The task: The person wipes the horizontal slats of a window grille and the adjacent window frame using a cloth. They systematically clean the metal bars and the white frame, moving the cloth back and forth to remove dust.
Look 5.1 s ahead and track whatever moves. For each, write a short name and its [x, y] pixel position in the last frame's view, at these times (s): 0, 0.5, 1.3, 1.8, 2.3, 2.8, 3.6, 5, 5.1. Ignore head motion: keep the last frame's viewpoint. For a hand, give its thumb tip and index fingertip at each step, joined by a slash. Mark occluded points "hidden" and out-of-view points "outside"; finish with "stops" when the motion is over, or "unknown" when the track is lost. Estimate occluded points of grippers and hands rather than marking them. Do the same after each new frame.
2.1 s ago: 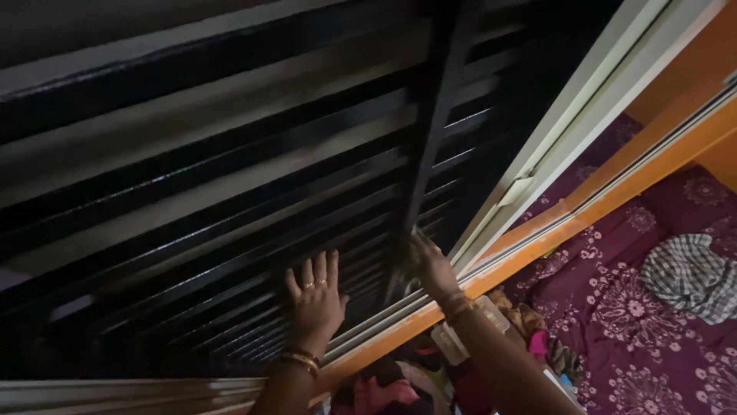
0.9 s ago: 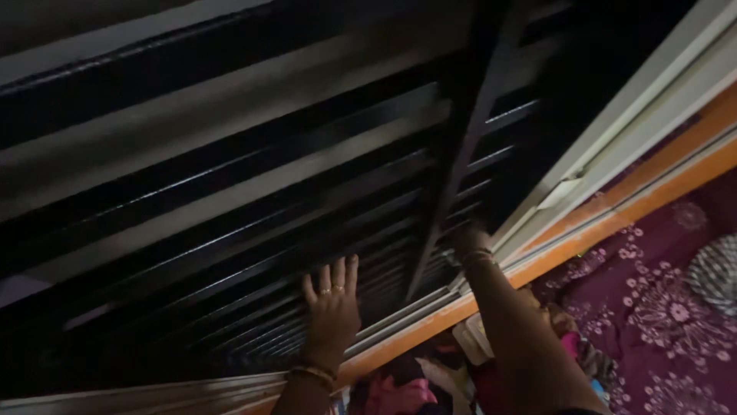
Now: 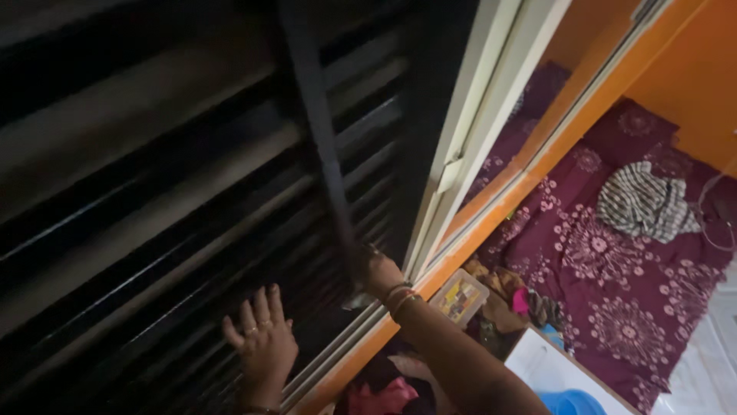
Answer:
grey-green patterned cleaning cloth: [360, 282] [360, 266] [342, 304] [314, 337] [316, 327] [318, 317] [341, 276] [351, 341] [358, 315]
left hand: [285, 320]/[271, 287] [282, 315]/[269, 284] [235, 350]/[213, 329] [238, 353]/[223, 326] [236, 355]/[226, 322] [244, 351]/[225, 322] [248, 348]/[230, 320] [253, 350]/[236, 316] [252, 350]/[235, 317]
right hand: [361, 270]/[358, 250] [360, 268]/[357, 249] [340, 299]/[338, 275] [312, 333]/[301, 310] [350, 279]/[354, 279] [323, 325]/[323, 314] [347, 295]/[336, 261] [347, 316]/[337, 300] [352, 298]/[344, 286]

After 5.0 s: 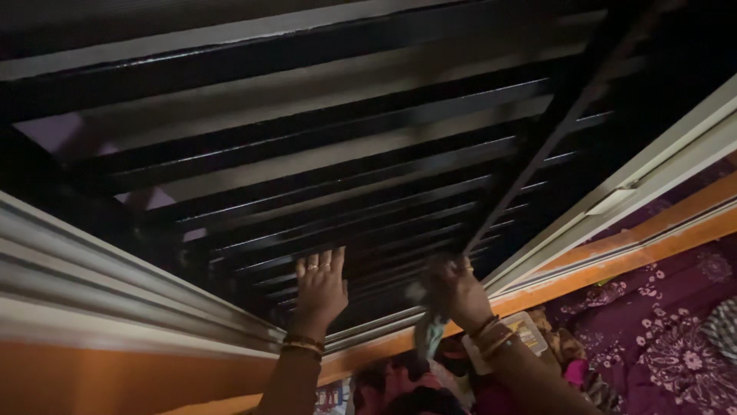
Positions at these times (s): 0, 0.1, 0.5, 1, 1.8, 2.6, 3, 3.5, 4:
grey-green patterned cleaning cloth: [430, 309] [445, 289] [440, 259] [441, 256] [466, 218] [441, 254] [436, 313] [436, 303] [410, 301]
left hand: [343, 279]/[339, 245] [342, 279]/[339, 245] [342, 276]/[341, 245] [345, 280]/[342, 248] [345, 277]/[341, 248] [346, 281]/[342, 248] [336, 275]/[340, 247] [416, 305]/[404, 276] [401, 283]/[406, 281]
right hand: [432, 286]/[429, 268] [444, 272]/[441, 258] [432, 251]/[450, 220] [445, 241]/[456, 223] [465, 230]/[465, 200] [437, 226]/[445, 198] [472, 283]/[494, 251] [467, 301]/[466, 257] [447, 291]/[446, 268]

